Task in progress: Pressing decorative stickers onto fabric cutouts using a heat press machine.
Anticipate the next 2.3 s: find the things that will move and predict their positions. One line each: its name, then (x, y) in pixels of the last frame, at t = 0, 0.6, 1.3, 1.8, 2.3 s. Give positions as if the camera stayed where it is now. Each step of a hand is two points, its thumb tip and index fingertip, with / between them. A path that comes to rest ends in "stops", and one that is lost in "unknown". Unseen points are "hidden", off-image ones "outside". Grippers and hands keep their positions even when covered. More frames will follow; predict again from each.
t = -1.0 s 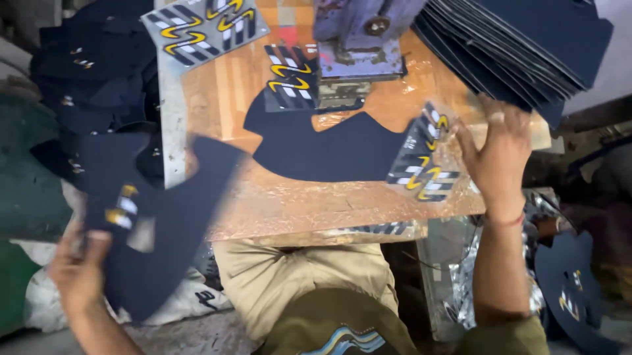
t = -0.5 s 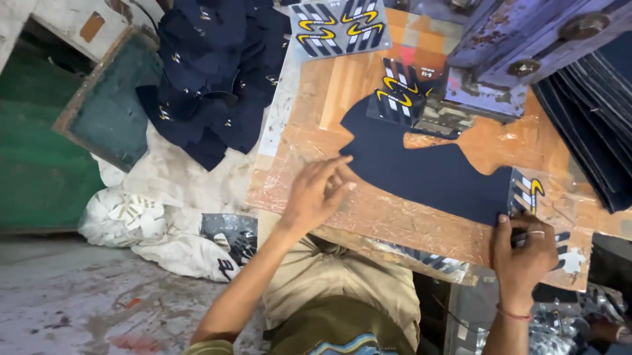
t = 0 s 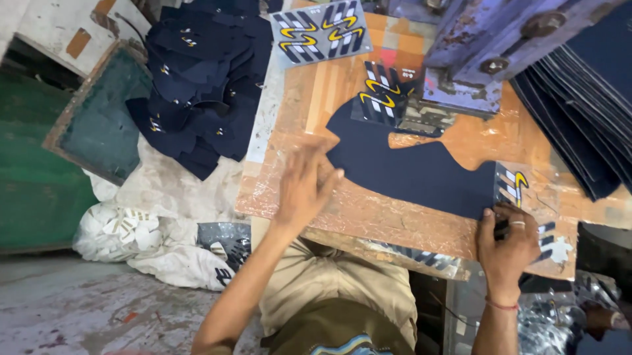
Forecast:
navy U-shaped fabric cutout: (403, 173) (407, 170) (307, 210) (314, 216) (314, 216)
clear sheet of yellow-white stickers: (388, 94) (396, 93) (283, 137) (281, 145) (281, 145)
partly used clear sticker sheet: (520, 212) (540, 231) (574, 249) stops
plain navy fabric cutout: (592, 84) (592, 84) outside (455, 184) (420, 192)
left hand: (342, 174)/(332, 143) (365, 119)/(353, 77) (263, 165)/(231, 125) (371, 140)/(376, 123) (413, 163)/(405, 99)
right hand: (489, 211)/(496, 214) (510, 228)/(520, 227) outside (482, 265)/(467, 249) (459, 172)/(479, 139)

